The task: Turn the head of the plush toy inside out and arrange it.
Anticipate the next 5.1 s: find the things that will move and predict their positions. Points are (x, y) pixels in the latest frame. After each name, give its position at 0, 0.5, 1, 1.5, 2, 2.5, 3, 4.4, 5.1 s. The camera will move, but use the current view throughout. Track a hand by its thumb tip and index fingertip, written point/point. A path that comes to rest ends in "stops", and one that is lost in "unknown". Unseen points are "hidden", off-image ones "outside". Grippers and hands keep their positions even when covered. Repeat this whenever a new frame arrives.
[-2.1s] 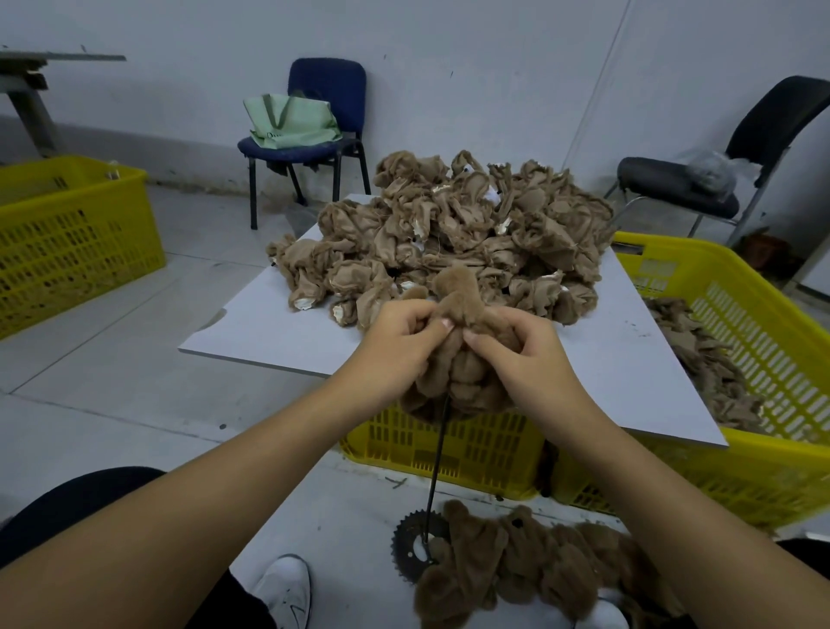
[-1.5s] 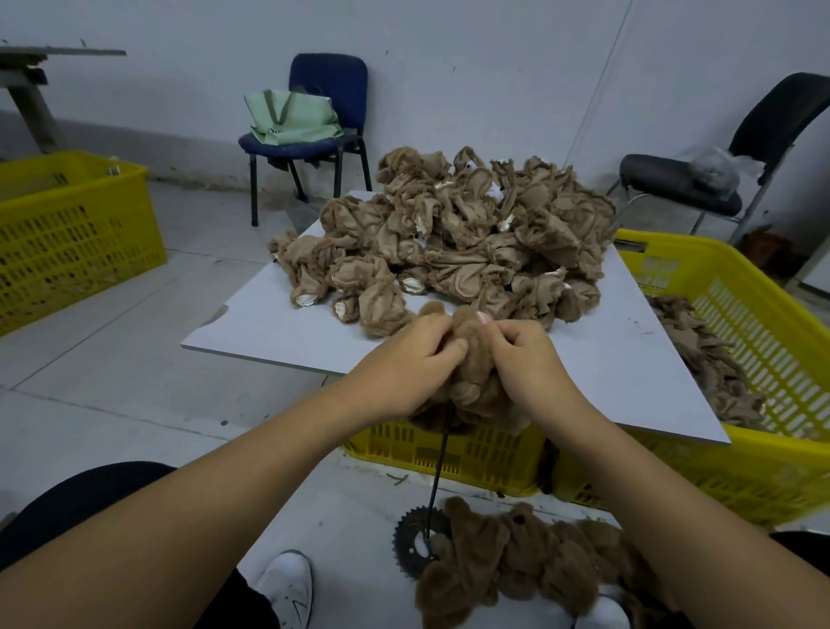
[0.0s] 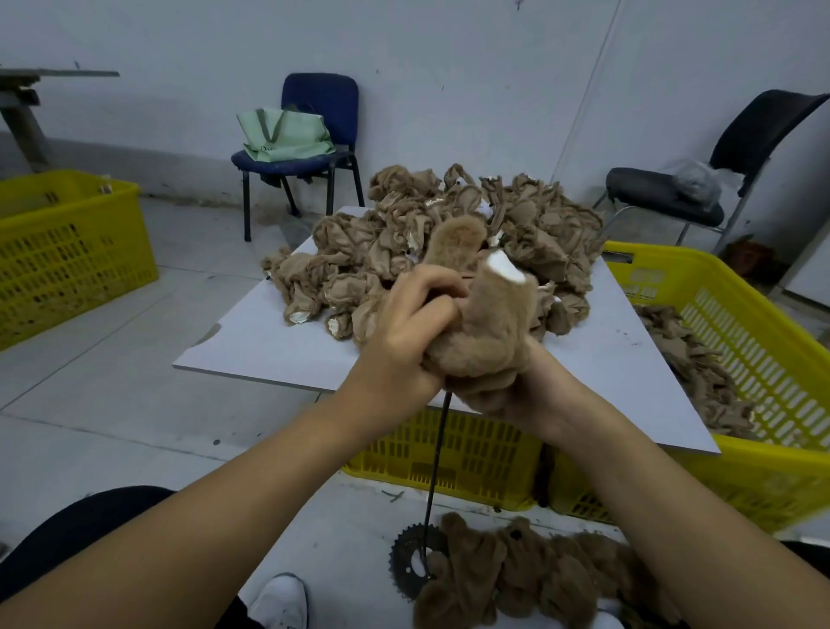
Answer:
brown plush toy skin with white paws: (477, 318) (482, 306) (463, 282) (451, 272) (440, 307) (437, 345) (486, 615) stops
brown plush toy skin with white face: (447, 279) (447, 279) (447, 279) (447, 279) (447, 279) (447, 279) (471, 272) (449, 274) (457, 274)
left hand: (453, 317)/(458, 319) (432, 258)/(438, 310) (441, 294)/(419, 257) (420, 284)/(401, 267) (415, 272)/(419, 251) (448, 322)/(434, 293) (465, 289)/(470, 297) (460, 323)/(450, 293) (459, 299)/(456, 297)
right hand: (473, 314)/(455, 351) (484, 309)/(482, 277) (486, 256)/(468, 263) (496, 268)/(491, 270) (466, 310)/(461, 301) (461, 325)/(455, 325) (486, 276)/(482, 268) (475, 272)/(474, 264) (463, 302)/(463, 304)

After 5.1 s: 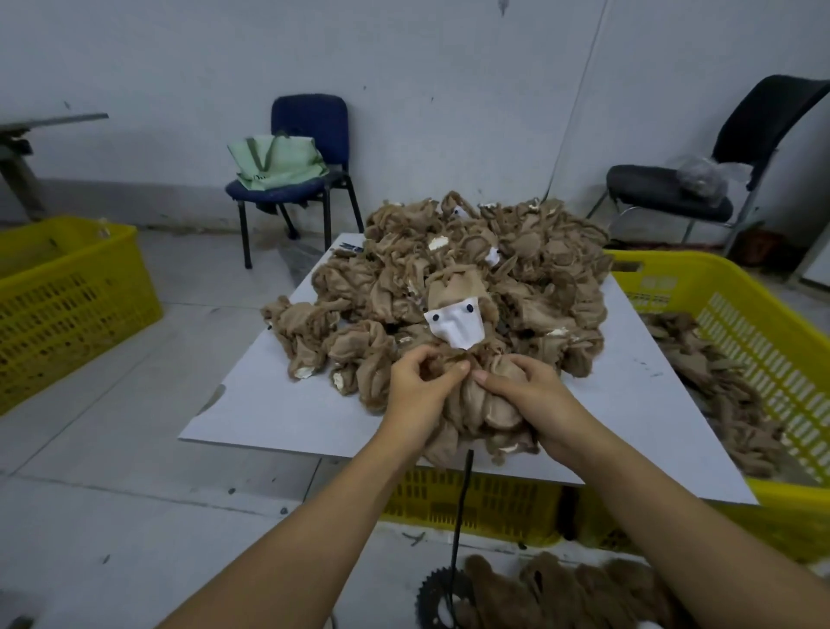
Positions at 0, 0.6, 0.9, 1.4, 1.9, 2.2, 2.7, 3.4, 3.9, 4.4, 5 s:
brown plush toy skin with white face: (467, 370) (464, 371) (462, 335) (475, 387) (461, 378) (480, 383) (471, 396) (463, 416) (464, 425) (466, 409) (458, 413)
left hand: (469, 364)/(465, 365) (438, 353)/(458, 366) (421, 330)/(463, 326) (465, 393)/(443, 348) (470, 428)/(444, 349) (475, 442)/(470, 376) (456, 463)/(453, 375) (444, 479)/(465, 405) (474, 507)/(476, 438) (449, 496)/(464, 429) (461, 485)/(453, 410)
right hand: (474, 369)/(474, 365) (474, 378)/(476, 329) (489, 351)/(477, 342) (492, 351)/(465, 363) (477, 393)/(452, 359) (438, 410)/(457, 365) (432, 445)/(456, 381) (483, 385)/(445, 383) (484, 409)/(453, 401) (478, 392)/(440, 416) (472, 390)/(435, 397)

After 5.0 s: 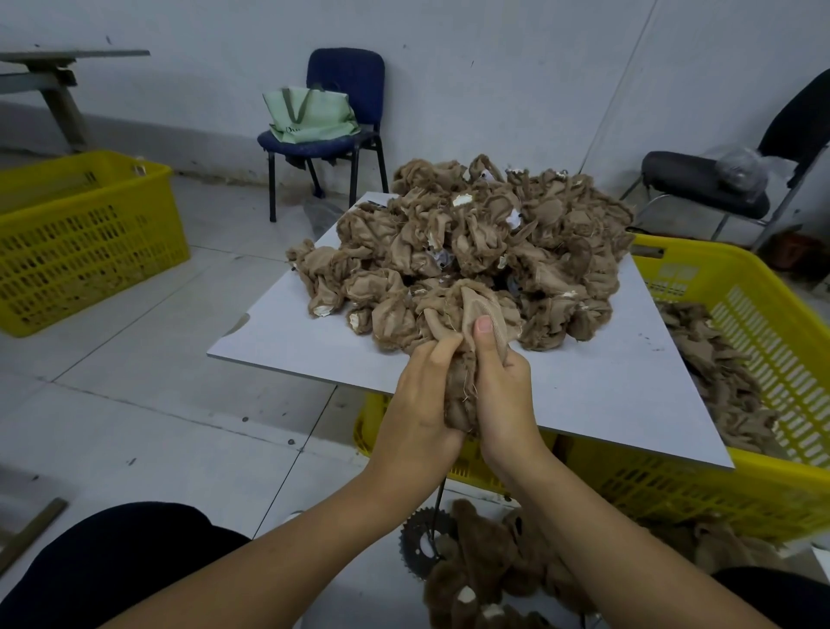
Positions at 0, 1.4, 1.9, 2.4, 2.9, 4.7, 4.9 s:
brown plush toy skin with white face: (464, 340) (465, 377) (482, 364) (465, 364) (473, 369) (474, 421) (485, 363)
left hand: (459, 404)/(461, 331) (467, 435)/(474, 382) (488, 375)/(462, 381) (476, 374)/(464, 376) (481, 378)/(467, 372) (470, 452)/(454, 411) (483, 390)/(487, 371)
right hand: (480, 318)/(445, 325) (472, 365)/(453, 370) (493, 382)/(510, 338) (475, 365)/(467, 367) (510, 347)/(495, 367) unknown

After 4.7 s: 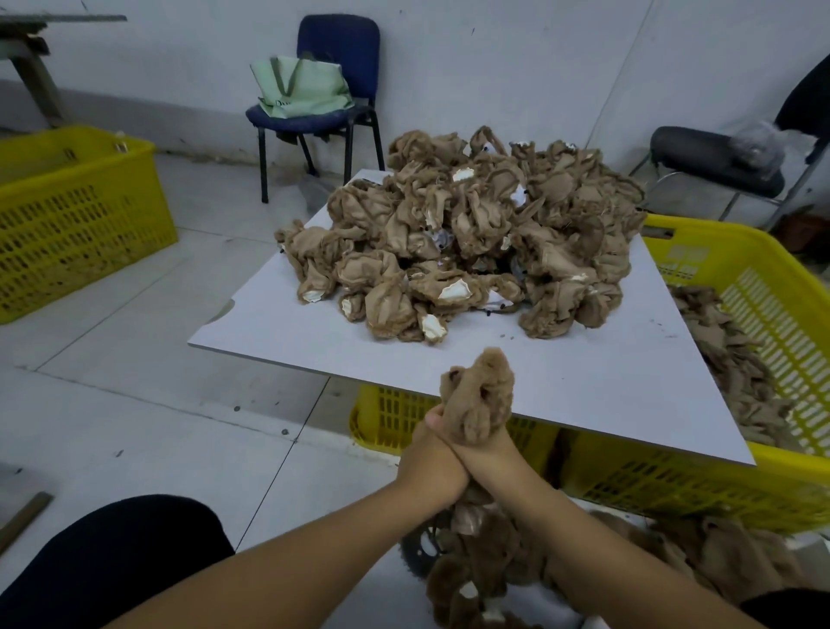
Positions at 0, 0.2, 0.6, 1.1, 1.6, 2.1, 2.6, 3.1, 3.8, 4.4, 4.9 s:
brown plush toy skin with white face: (475, 415) (488, 354) (462, 322) (476, 321) (470, 330) (469, 325) (478, 324) (461, 301) (503, 308) (459, 309) (485, 277)
left hand: (471, 448)/(453, 404) (486, 383)/(489, 363) (477, 267)/(451, 276) (470, 292)/(459, 290) (475, 285)/(455, 287) (480, 271)/(481, 266) (482, 275)/(483, 282) (456, 281)/(442, 282) (504, 312)/(488, 300) (453, 282)/(431, 282) (489, 303)/(469, 294)

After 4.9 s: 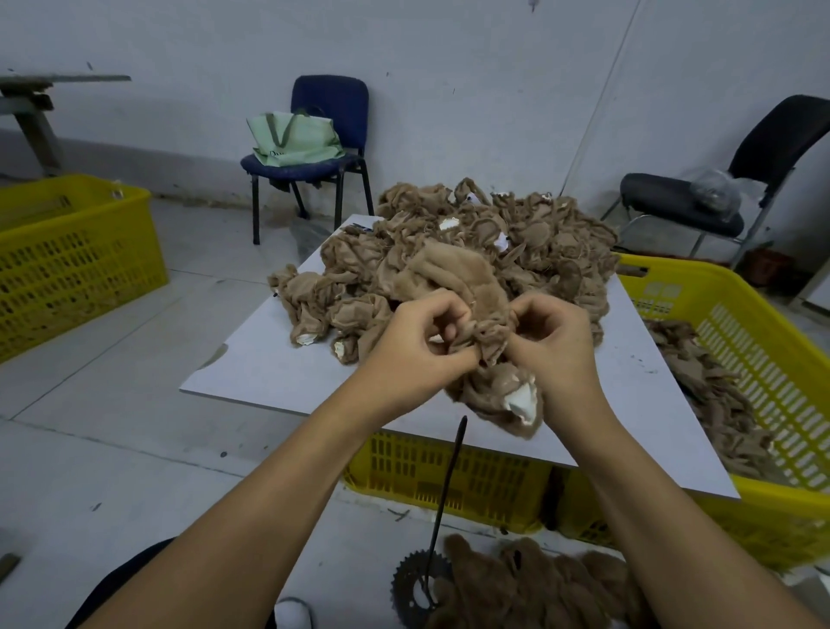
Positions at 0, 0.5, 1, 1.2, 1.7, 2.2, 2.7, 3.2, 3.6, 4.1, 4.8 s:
brown plush toy skin with white face: (473, 324) (465, 313) (454, 292) (448, 278) (429, 282) (448, 285) (447, 273) (438, 268) (460, 297) (421, 306) (418, 385)
left hand: (479, 349)/(459, 341) (473, 341)/(459, 334) (453, 319)/(435, 329) (474, 339)/(465, 342) (427, 319)/(411, 322) (446, 322)/(438, 326) (464, 332)/(447, 334) (463, 340)/(453, 339) (431, 336)/(426, 329) (456, 360)/(441, 368) (456, 444)/(454, 459)
right hand: (489, 334)/(501, 336) (487, 327)/(502, 341) (456, 341)/(474, 345) (486, 332)/(495, 335) (448, 363)/(442, 329) (461, 365)/(470, 329) (477, 330)/(493, 337) (484, 341)/(488, 349) (458, 356)/(462, 362) (481, 372)/(469, 359) (474, 437)/(464, 436)

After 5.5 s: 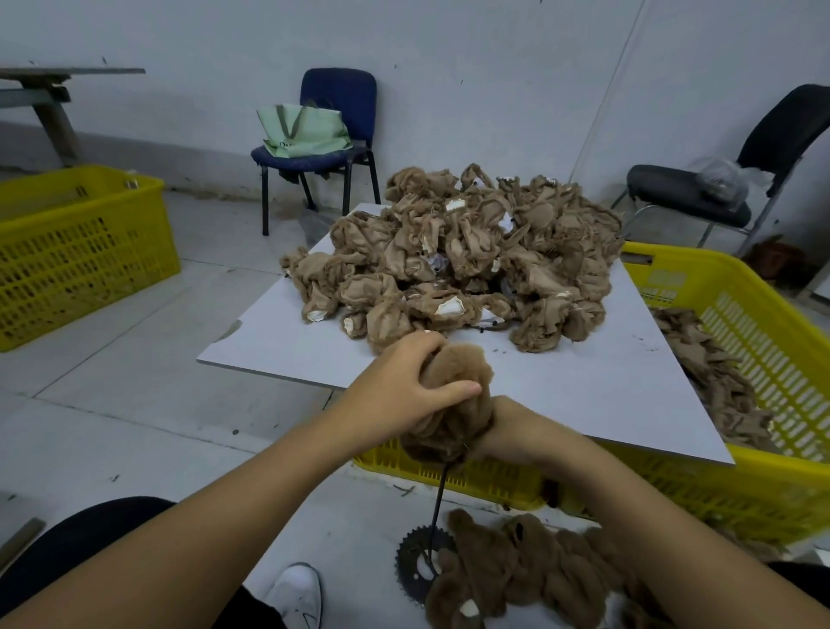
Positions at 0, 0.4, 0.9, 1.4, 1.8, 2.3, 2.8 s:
brown plush toy skin with white face: (451, 402) (452, 402) (481, 373) (455, 395) (481, 364) (467, 402) (480, 372)
left hand: (484, 380)/(460, 363) (440, 402)/(437, 379) (495, 353)/(489, 358) (469, 422)/(464, 384) (499, 395)/(463, 364) (482, 381)/(472, 378) (510, 330)/(494, 324)
right hand: (468, 453)/(458, 436) (473, 374)/(472, 382) (501, 329)/(462, 344) (480, 351)/(459, 355) (514, 326)/(482, 325) (488, 351)/(468, 355) (518, 307)/(473, 327)

